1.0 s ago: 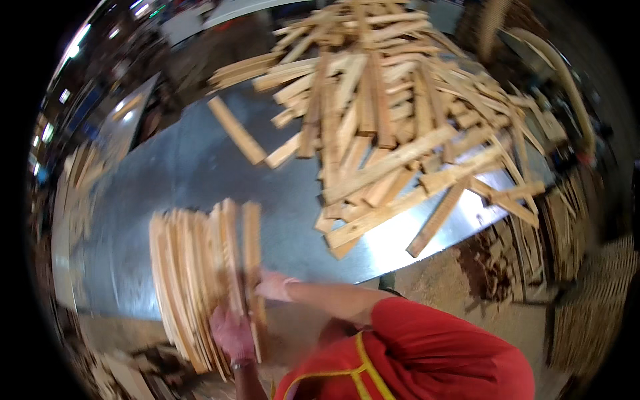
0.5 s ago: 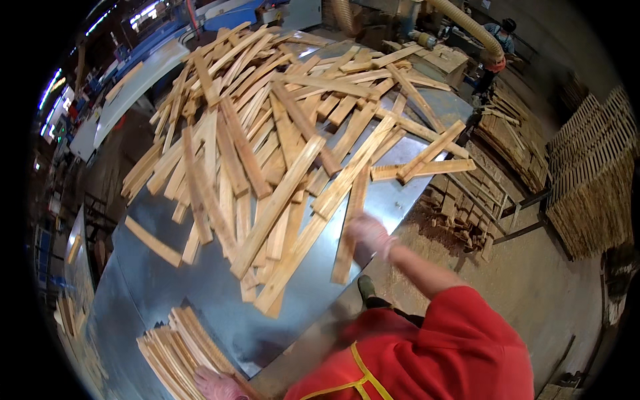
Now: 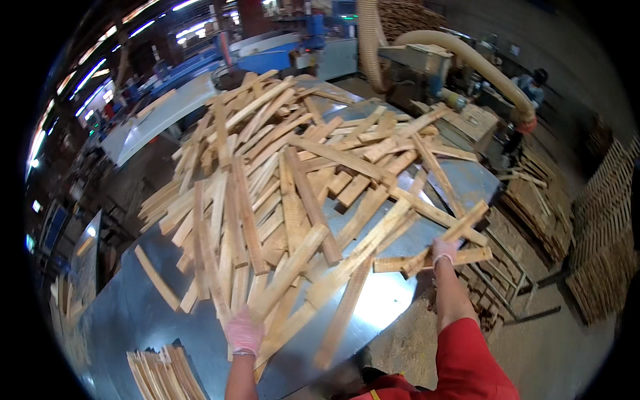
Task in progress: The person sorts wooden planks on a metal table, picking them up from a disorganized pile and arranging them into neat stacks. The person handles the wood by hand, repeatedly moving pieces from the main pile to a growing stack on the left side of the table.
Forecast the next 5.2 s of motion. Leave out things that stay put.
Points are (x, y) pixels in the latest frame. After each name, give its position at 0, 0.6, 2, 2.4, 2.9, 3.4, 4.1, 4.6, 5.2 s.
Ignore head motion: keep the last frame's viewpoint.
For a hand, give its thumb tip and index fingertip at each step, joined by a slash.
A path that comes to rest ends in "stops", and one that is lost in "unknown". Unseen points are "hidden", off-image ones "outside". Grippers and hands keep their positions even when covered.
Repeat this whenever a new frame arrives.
wide pale wooden plank: (287, 274) (200, 358) (204, 388) (204, 388) (204, 388) hidden hidden hidden hidden
brown wooden plank: (343, 312) (350, 313) (301, 350) (240, 370) (215, 367) (207, 384) (207, 384) (202, 381) hidden
short tan wooden plank: (447, 238) (338, 218) stops
long curved wooden plank: (212, 268) (212, 268) (213, 334) (239, 367) (211, 362) (202, 381) (202, 381) (202, 381) hidden
thin pale wooden plank: hidden (246, 305) (246, 305) (246, 305) (246, 305) (246, 305) (246, 352) (241, 383) (205, 371)
yellowish wooden plank: (360, 253) (360, 253) (360, 253) (360, 253) (360, 253) (352, 267) (243, 348) (232, 374) (209, 368)
long knotty wooden plank: (287, 332) (287, 332) (287, 332) (287, 332) (280, 344) (277, 349) stops
left hand: (269, 319)/(249, 300) outside/(214, 392) (248, 387)/(238, 373) outside (236, 397)/(225, 389) (257, 351)/(238, 339) (283, 389)/(269, 379) outside outside
right hand: (449, 243)/(461, 241) (357, 321)/(355, 313) (315, 350)/(316, 349) (251, 378)/(260, 374) (299, 342)/(302, 328) (362, 242)/(366, 243) (254, 362)/(259, 342) (238, 380)/(246, 371) (283, 307)/(286, 288)

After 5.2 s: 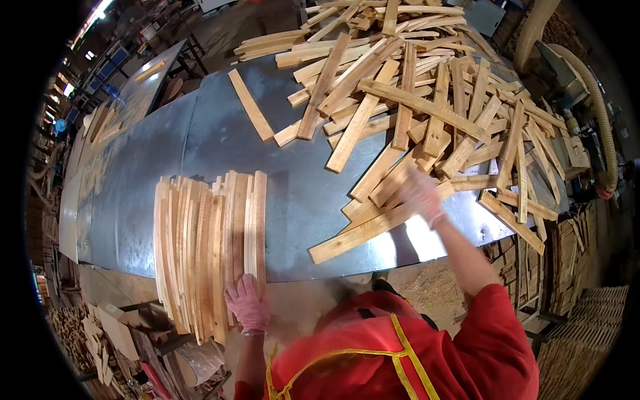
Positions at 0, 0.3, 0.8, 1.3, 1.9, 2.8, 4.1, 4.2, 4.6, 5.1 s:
stack of aligned wooden planks: (208, 252) (208, 252) (208, 252) (208, 252) (208, 252) (213, 251) (162, 242) (159, 242) (156, 241) (152, 246)
thin pale wooden plank: (250, 230) (249, 231) (271, 222) (264, 252) (277, 256) (267, 246) hidden hidden hidden hidden
yellowish wooden plank: (260, 228) (261, 228) (277, 217) (267, 253) (281, 253) (267, 244) hidden hidden hidden hidden
curved tan wooden plank: (425, 108) (408, 99) (323, 216) (244, 273) (262, 263) (250, 243) (161, 224) (155, 225) (145, 240) (145, 240)
left hand: (264, 291)/(246, 272) (263, 287)/(239, 272) (303, 270)/(278, 263) (262, 302)/(245, 288) (253, 299)/(247, 283) (272, 302)/(267, 301) (210, 284)/(198, 267) (199, 279)/(188, 264) (159, 269)/(148, 258) (168, 267)/(160, 258)
right hand: (395, 186)/(401, 170) (446, 126)/(454, 104) (348, 212)/(347, 204) (272, 258)/(285, 252) (278, 255)/(298, 217) (275, 254)/(285, 233) (199, 251)/(201, 247) (188, 250)/(191, 245) (195, 246)/(205, 237) (160, 188)/(164, 170)

